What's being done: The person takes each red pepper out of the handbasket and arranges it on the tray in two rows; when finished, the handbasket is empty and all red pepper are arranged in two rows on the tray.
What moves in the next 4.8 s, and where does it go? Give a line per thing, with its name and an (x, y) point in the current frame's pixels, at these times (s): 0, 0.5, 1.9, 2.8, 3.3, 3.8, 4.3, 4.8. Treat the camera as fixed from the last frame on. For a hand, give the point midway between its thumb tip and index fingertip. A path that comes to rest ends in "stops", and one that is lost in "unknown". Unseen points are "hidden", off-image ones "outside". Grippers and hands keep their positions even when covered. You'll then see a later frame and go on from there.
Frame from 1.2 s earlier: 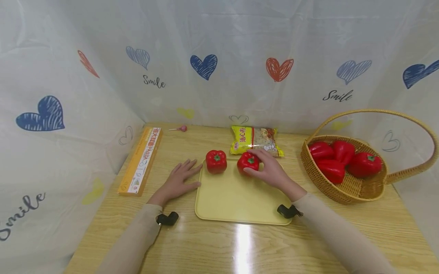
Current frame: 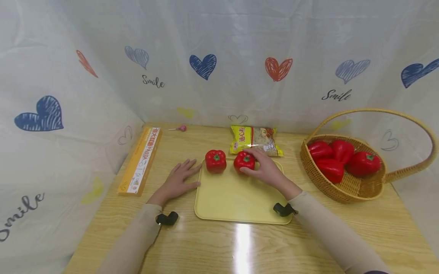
right hand: (240, 160) (241, 159) (253, 161) (271, 163) (288, 162) (303, 160) (319, 157) (331, 152)

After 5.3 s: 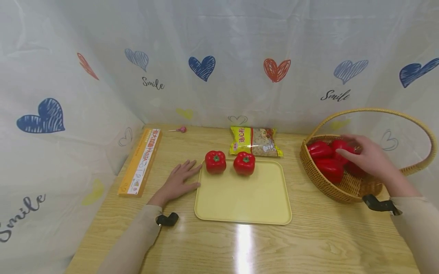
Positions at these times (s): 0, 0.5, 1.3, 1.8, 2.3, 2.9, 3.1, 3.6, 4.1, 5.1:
right hand: (340, 145) (350, 142) (359, 148) (358, 151) (359, 154) (361, 159) (361, 160) (361, 160) (361, 160) (358, 158)

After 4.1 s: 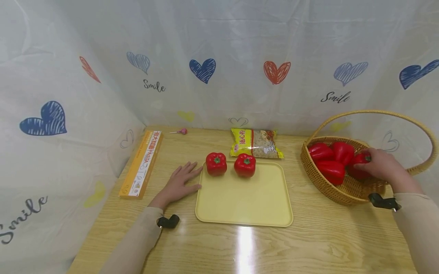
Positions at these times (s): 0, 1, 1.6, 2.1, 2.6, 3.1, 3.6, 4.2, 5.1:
red bell pepper: (360, 165) (359, 163) (360, 161) (362, 160) (363, 159) (361, 159) (358, 160) (349, 161) (327, 169)
right hand: (362, 161) (359, 159) (358, 157) (358, 155) (357, 155) (355, 153) (352, 155) (343, 157) (321, 166)

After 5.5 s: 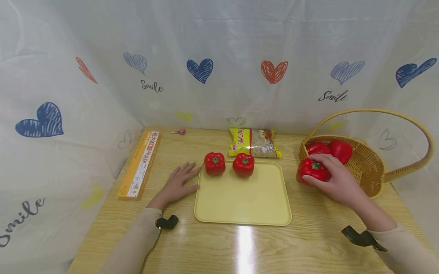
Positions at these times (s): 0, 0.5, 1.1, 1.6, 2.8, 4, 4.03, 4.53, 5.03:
red bell pepper: (312, 171) (301, 174) (289, 173) (280, 170) (271, 167) stops
right hand: (307, 170) (294, 173) (283, 172) (274, 168) (263, 165) (263, 165) (263, 165) (265, 165) (273, 165)

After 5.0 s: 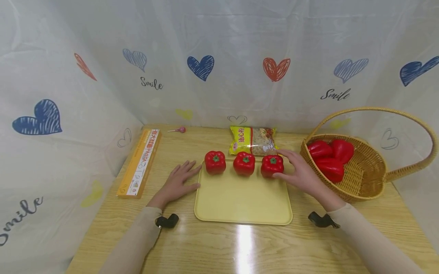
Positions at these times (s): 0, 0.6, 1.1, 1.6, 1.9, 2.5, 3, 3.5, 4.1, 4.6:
right hand: (275, 164) (285, 165) (294, 163) (302, 160) (311, 157) (326, 149) (335, 141) (340, 138) (340, 140) (338, 144)

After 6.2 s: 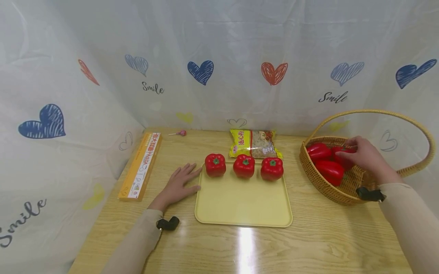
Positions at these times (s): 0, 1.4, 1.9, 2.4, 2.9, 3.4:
right hand: (343, 149) (343, 154) (343, 154) (347, 152) (353, 151) (352, 151)

